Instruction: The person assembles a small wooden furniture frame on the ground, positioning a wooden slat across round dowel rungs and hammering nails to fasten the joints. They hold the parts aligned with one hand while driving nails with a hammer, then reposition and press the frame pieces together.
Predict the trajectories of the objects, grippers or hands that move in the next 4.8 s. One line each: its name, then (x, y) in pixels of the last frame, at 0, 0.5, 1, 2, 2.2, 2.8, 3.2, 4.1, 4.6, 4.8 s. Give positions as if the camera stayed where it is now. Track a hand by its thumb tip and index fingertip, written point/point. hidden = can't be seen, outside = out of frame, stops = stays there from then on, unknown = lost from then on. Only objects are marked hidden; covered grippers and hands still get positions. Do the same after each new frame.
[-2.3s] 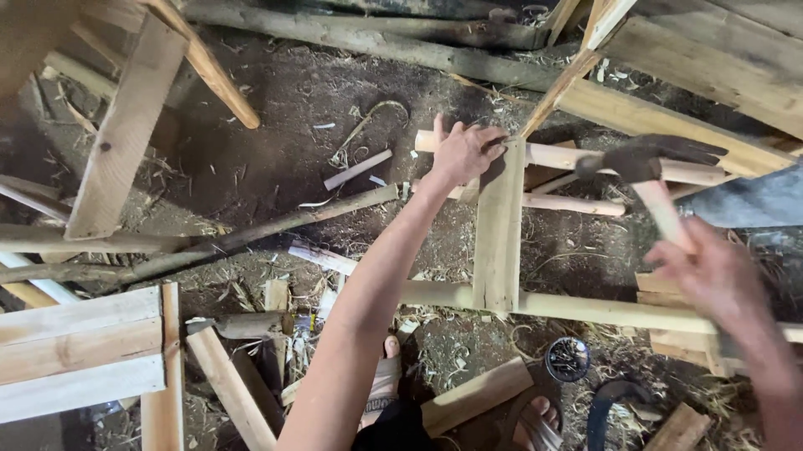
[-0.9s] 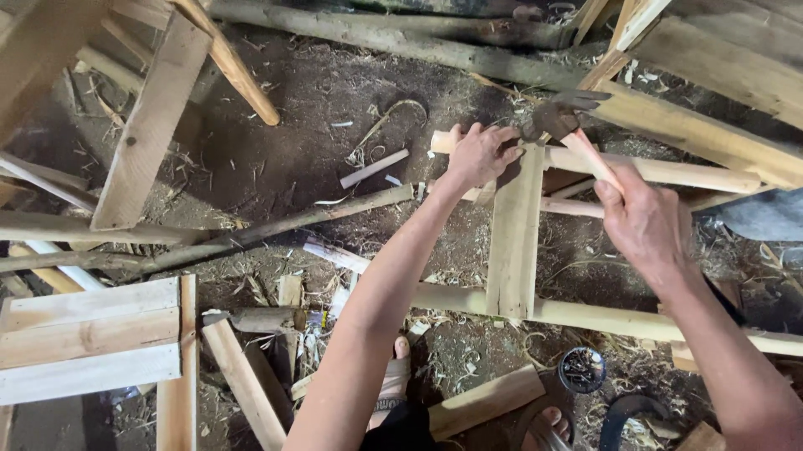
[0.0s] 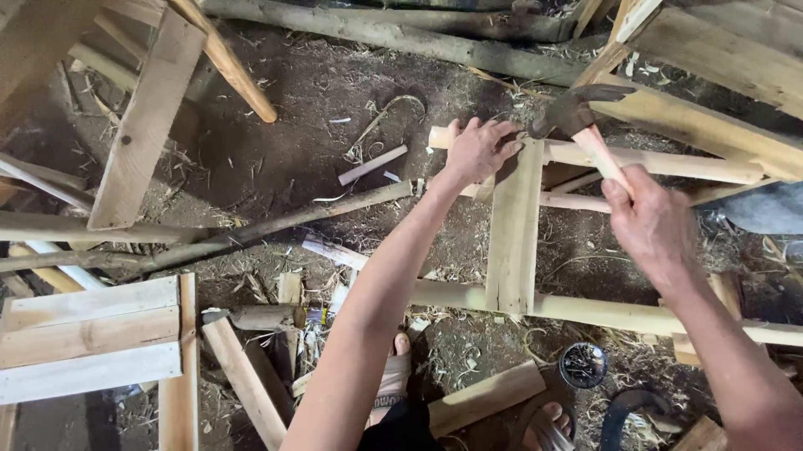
claw hammer with black grip: (615, 173) (607, 174) (625, 166) (608, 168) (609, 162) (617, 178) (612, 385) (563, 410) stops
left hand: (522, 147)/(520, 129) (522, 147)/(517, 135) (525, 155)/(520, 130) (528, 175)/(514, 133) (528, 174)/(516, 129) (528, 175)/(516, 133) (528, 171)/(518, 129) (502, 141)/(501, 124) (460, 146)/(457, 127) (459, 142)/(452, 129)
right hand: (615, 180)/(617, 185) (605, 177)/(604, 178) (624, 166)/(624, 179) (605, 170)/(609, 178) (613, 171)/(618, 169) (615, 183)/(618, 178) (621, 402)/(603, 399) (576, 394)/(576, 385) (660, 346)/(689, 322) (624, 344)/(651, 303)

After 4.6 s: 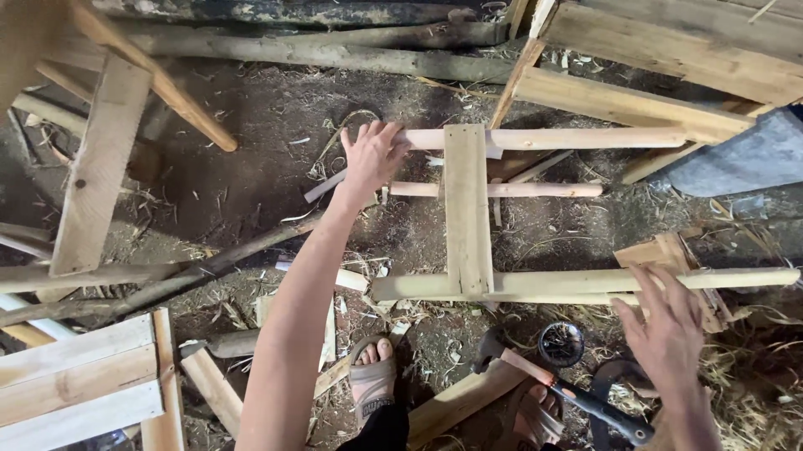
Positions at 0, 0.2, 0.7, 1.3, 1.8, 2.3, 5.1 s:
small stand of nailed wood boards: (671, 276) (671, 276) (671, 276) (671, 276) (672, 278) (671, 279) (751, 341)
left hand: (407, 145)/(401, 129) (405, 141)/(397, 131) (404, 151)/(402, 112) (451, 293)/(465, 242) (451, 281)/(465, 236) (454, 282)/(466, 235) (463, 291)/(472, 247)
right hand: (615, 297)/(634, 269) (585, 302)/(600, 259) (585, 292)/(592, 267) (582, 296)/(587, 268) (668, 305)/(715, 298) (677, 303)/(704, 301) unknown

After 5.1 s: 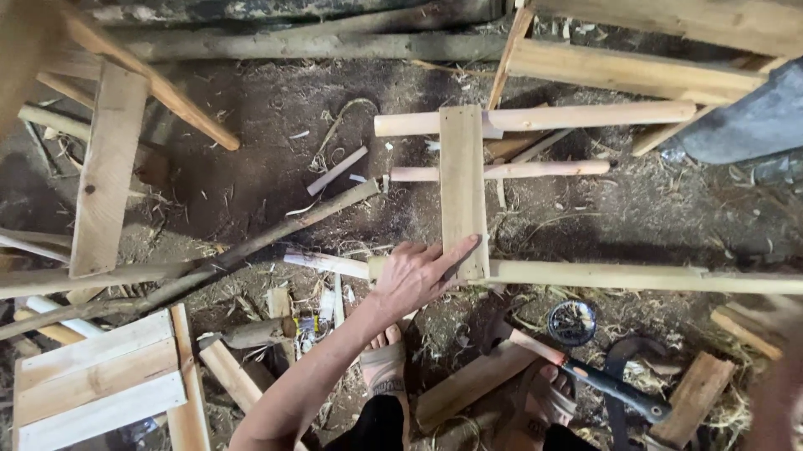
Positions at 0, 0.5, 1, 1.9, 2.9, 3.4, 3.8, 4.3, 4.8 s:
small stand of nailed wood boards: (765, 326) (765, 326) (765, 326) (709, 267) (679, 261) (672, 257) (677, 255) stops

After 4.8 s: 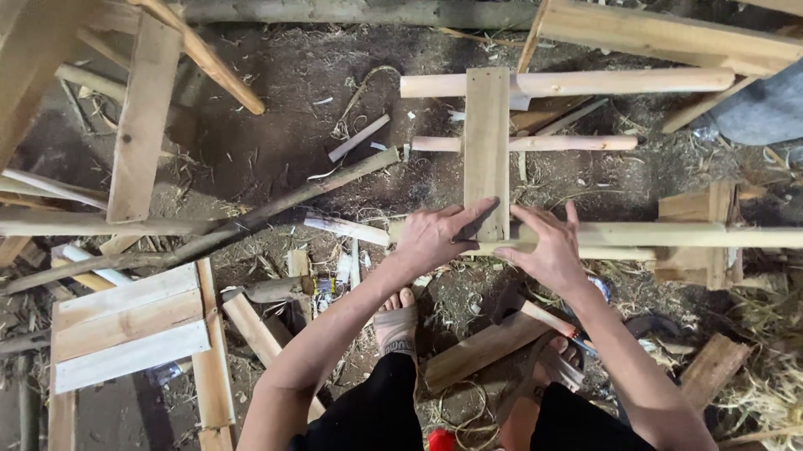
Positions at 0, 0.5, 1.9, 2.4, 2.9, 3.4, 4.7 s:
wooden frame of poles and slats: (514, 160) (513, 161) (527, 177) (525, 168) (525, 176) (523, 173) (522, 170)
small stand of nailed wood boards: (700, 233) (700, 233) (700, 233) (700, 233) (700, 233) (716, 241) outside
left hand: (475, 247)/(490, 200) (470, 249)/(484, 193) (477, 256)/(518, 205) (491, 239)/(515, 208) (513, 248)/(520, 215) (507, 242)/(511, 214) (499, 226)/(510, 212)
right hand: (497, 249)/(510, 210) (497, 241)/(510, 212) (504, 240)/(515, 206) (563, 234)/(578, 215) (701, 270)/(759, 256) (692, 264)/(728, 264) outside

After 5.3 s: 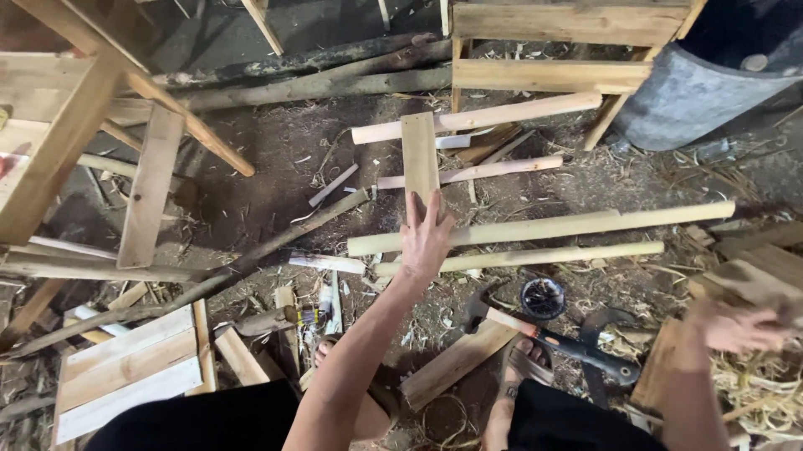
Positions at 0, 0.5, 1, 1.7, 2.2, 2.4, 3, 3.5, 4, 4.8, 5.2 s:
wooden frame of poles and slats: (448, 182) (442, 181) (438, 185) (431, 189) (405, 179) (388, 183) (385, 185) (404, 185) (411, 193) (422, 201) (425, 198)
left hand: (441, 230)/(446, 216) (438, 222)/(439, 219) (432, 231)/(435, 222) (414, 229)/(401, 224) (357, 228)/(346, 213) (351, 226)/(342, 213) (354, 224)/(339, 210) (359, 226)/(347, 214) (364, 224)/(351, 208) (370, 230)/(359, 223) (385, 249)/(374, 240)
right hand: (734, 274)/(780, 304) (599, 252)/(598, 261) (594, 246)/(601, 246) (630, 232)/(633, 236) (599, 238)/(608, 220) (598, 243)/(595, 203) (506, 147)/(495, 150) (489, 118)/(486, 119) (492, 131)/(498, 129) (518, 130)/(538, 127) (519, 89)/(522, 85)

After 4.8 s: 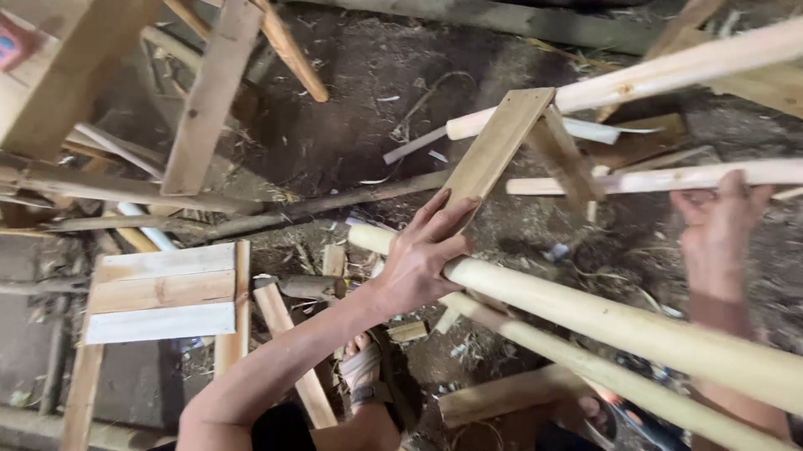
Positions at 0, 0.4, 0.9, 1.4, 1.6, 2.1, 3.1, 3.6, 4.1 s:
wooden frame of poles and slats: (552, 232) (558, 230) (548, 227) (540, 236) (526, 244) (515, 263) (529, 306) (545, 271) (548, 278)
left hand: (478, 266)/(468, 254) (478, 278)/(469, 263) (460, 286)/(461, 254) (455, 297)/(454, 246) (431, 295)/(435, 238) (428, 260)/(416, 260) (442, 275)/(423, 258) (443, 279)/(429, 255) (459, 292)/(446, 271)
right hand: (741, 176)/(770, 179) outside (749, 168)/outside (746, 154)/(760, 154) (747, 153)/(747, 160) (745, 159)/(758, 152) (661, 306)/(688, 279) (540, 356)/(558, 336) (547, 370)/(563, 351)

